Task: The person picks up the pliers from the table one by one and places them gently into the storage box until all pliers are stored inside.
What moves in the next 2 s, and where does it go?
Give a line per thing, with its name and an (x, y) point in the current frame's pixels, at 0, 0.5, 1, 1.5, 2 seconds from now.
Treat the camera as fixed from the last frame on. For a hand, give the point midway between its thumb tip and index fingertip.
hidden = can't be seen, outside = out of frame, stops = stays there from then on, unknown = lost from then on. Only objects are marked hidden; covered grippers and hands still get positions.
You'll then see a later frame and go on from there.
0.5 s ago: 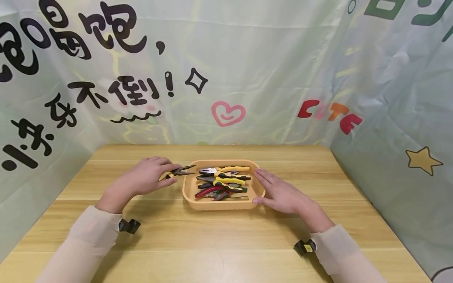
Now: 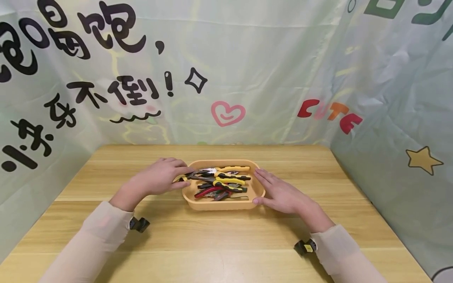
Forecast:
yellow and black needle-nose pliers: (193, 175) (205, 179) (217, 179) (226, 176) (232, 174)
left hand: (196, 178) (209, 183) (218, 182) (227, 180) (234, 177)

